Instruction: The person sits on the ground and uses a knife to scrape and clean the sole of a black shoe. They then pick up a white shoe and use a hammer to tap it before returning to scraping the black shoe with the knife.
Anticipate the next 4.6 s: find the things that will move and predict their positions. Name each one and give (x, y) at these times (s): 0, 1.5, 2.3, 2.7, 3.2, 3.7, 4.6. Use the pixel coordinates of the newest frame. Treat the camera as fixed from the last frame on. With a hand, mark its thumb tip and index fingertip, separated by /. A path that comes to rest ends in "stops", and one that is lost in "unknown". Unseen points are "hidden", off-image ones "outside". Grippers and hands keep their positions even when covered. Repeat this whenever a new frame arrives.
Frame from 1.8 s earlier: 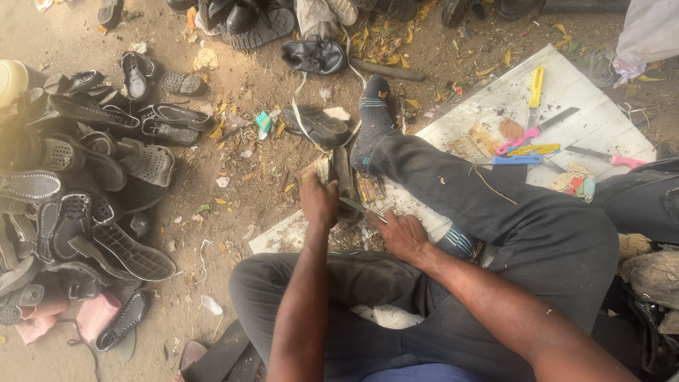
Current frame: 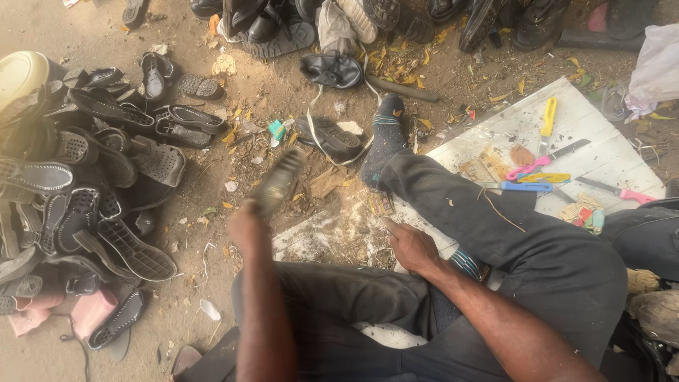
yellow-handled working knife: (388, 224) (407, 247) (367, 219) (362, 212) (355, 219) (356, 231) (361, 274)
worn black shoe: (329, 138) (355, 193) (343, 187) (346, 191) (345, 193) (348, 190) (351, 207)
left hand: (247, 204)/(259, 211) (354, 218)/(343, 194) (341, 202)/(331, 194) (340, 201)/(329, 196) (339, 201)/(327, 197) (341, 201)/(325, 195) (353, 226)/(349, 228)
right hand: (391, 239)/(384, 217) (401, 248)/(400, 235) (368, 230)/(371, 213) (371, 222)/(367, 223) (358, 224)/(354, 227) (352, 235)/(353, 244) (359, 278)/(361, 276)

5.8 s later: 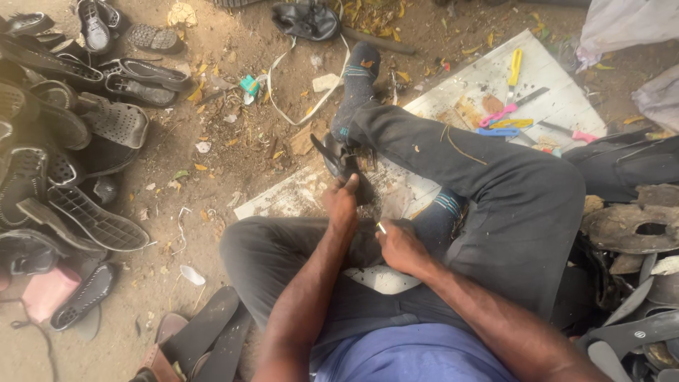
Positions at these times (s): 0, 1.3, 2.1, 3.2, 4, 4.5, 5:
yellow-handled working knife: (381, 227) (391, 204) (371, 185) (369, 170) (364, 184) (359, 188) (358, 211)
worn black shoe: (343, 167) (343, 153) (325, 149) (318, 179) (324, 176) (336, 163) (332, 159)
left hand: (355, 176)/(357, 176) (359, 183)/(365, 175) (367, 169)/(365, 164) (351, 159)/(349, 162) (351, 160)/(346, 158) (347, 157)/(343, 159) (339, 153)/(340, 159)
right hand: (376, 229)/(379, 227) (387, 204)/(389, 203) (373, 194)/(377, 203) (376, 177)/(376, 174) (367, 194)/(369, 186) (359, 199)/(362, 193) (360, 218)/(365, 207)

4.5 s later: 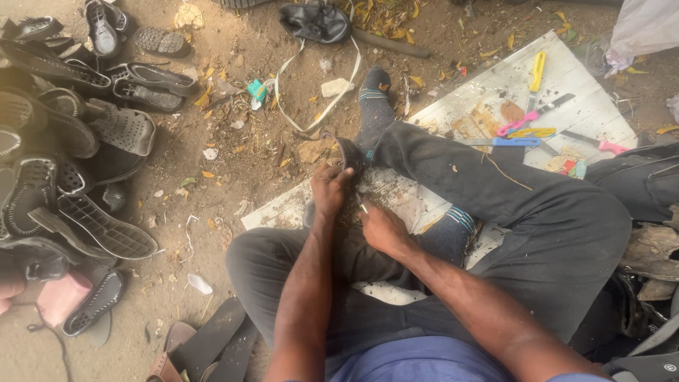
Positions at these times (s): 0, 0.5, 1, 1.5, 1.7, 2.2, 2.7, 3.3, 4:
yellow-handled working knife: (363, 207) (361, 229) (374, 213) (379, 224) (373, 214) (377, 237) (379, 235) (350, 198) (358, 231)
worn black shoe: (339, 180) (335, 177) (344, 182) (344, 181) (346, 177) (354, 181) (315, 195) (323, 201) (313, 248)
left hand: (351, 174)/(347, 176) (343, 171)/(343, 176) (347, 206)/(339, 203) (360, 193)/(356, 193) (360, 192)/(360, 196) (360, 187)/(363, 196) (342, 196)/(338, 197) (330, 211)/(319, 207) (338, 256)/(324, 259)
right hand: (363, 218)/(365, 212) (363, 237)/(368, 226) (376, 221)/(377, 212) (383, 229)/(378, 221) (374, 220)/(375, 222) (375, 247)/(378, 243) (380, 254)/(382, 240) (359, 214)/(358, 200) (374, 241)/(364, 230)

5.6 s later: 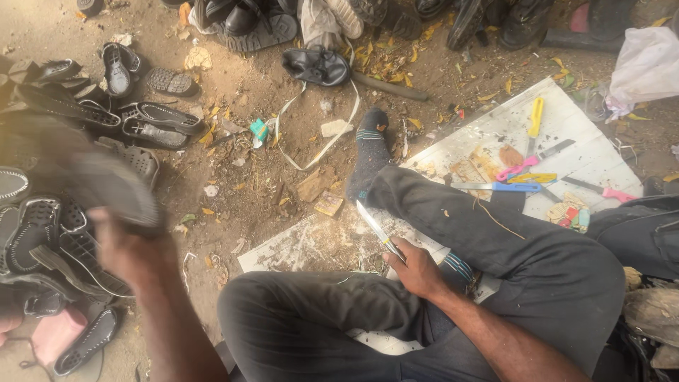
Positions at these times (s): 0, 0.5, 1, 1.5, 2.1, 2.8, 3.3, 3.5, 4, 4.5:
yellow-handled working knife: (382, 236) (329, 58) (310, 146) (306, 118) (300, 85) (340, 101) (391, 165) (410, 135) (494, 7) hidden
black lace-up shoe: (316, 65) (297, 58) (279, 164) (291, 154) (264, 160) (266, 169) (265, 180) (265, 180) (283, 186) (292, 186)
beige cloth shoe: (319, 22) (319, 22) (319, 22) (319, 22) (319, 22) (310, 125) (321, 144) (324, 154) (442, 72) hidden
left hand: (130, 209)/(143, 193) (310, 175)/(302, 171) (286, 171)/(287, 168) (298, 169)/(290, 167) (275, 171)/(263, 171) (285, 173)/(252, 174) (313, 166)/(323, 167) (309, 178)/(320, 169) (276, 176)/(277, 175) (278, 187)/(278, 173)
right hand: (383, 254)/(388, 240) (331, 79)/(339, 70) (307, 156)/(318, 162) (341, 13)/(344, 16) (304, 100)/(314, 97) (324, 126)/(325, 118) (365, 185)/(373, 164) (341, 183)/(345, 157) (452, 85)/(450, 81) (529, 201)/(537, 191)

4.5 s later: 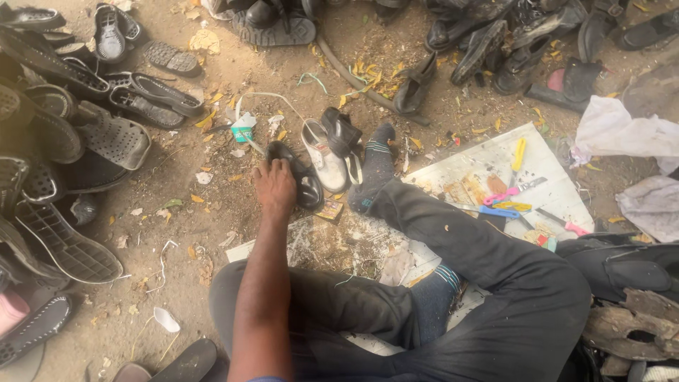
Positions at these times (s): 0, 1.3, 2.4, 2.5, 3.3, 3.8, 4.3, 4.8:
yellow-handled working knife: hidden (456, 88) hidden hidden (390, 270) (382, 247) (345, 222) (347, 228)
black lace-up shoe: (296, 176) (314, 213) (317, 216) (316, 213) (345, 210) (339, 209) (342, 204) (342, 203)
long white strap: (271, 94) (371, 109) hidden hidden hidden hidden hidden hidden
left hand: (284, 175)/(284, 161) (309, 230)/(307, 225) (309, 240)/(306, 242) (313, 235)/(310, 240) (336, 231)/(336, 219) (334, 226)/(331, 226) (330, 222)/(332, 215) (333, 221)/(333, 214)
right hand: (526, 206)/(532, 198) (427, 102)/(424, 108) (609, 238)/(613, 232) (612, 258)/(618, 249) (388, 289)/(387, 282) (390, 261)/(390, 265) (350, 235)/(357, 227) (352, 244)/(356, 233)

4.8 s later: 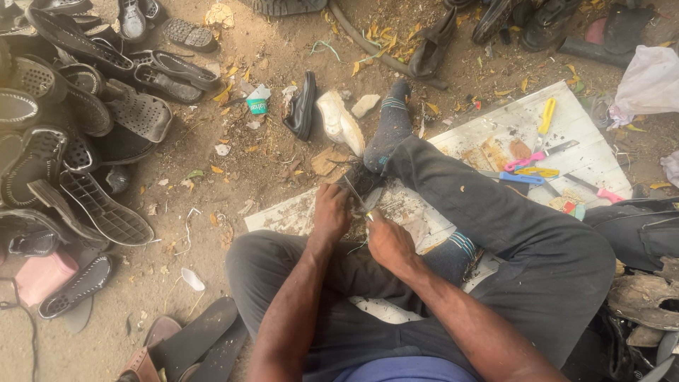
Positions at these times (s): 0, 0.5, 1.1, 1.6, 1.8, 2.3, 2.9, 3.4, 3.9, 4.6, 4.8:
yellow-handled working knife: (364, 208) (359, 206) (355, 204) (384, 240) (389, 246) (405, 261) (403, 265) (403, 261) (401, 252) (392, 255) (393, 267)
black lace-up shoe: (361, 183) (361, 185) (364, 186) (374, 198) (375, 203) (382, 203) (388, 208) (393, 203) (394, 205) (394, 211) (395, 211)
left hand: (350, 201)/(351, 194) (347, 195)/(348, 192) (347, 196)/(348, 197) (371, 214)/(372, 211) (378, 220)/(378, 215) (379, 221)/(381, 216) (396, 233)/(397, 230) (394, 231)/(395, 226) (399, 234)/(400, 230) (388, 232)/(394, 232) (388, 240)/(398, 235)
right hand: (369, 224)/(374, 214) (362, 216)/(365, 213) (357, 220)/(358, 225) (383, 252)/(381, 258) (385, 248)/(385, 258) (400, 275)/(400, 270) (398, 267)/(397, 271) (396, 266)/(396, 270) (394, 258)/(392, 262) (387, 259)/(383, 270) (384, 273)/(384, 276)

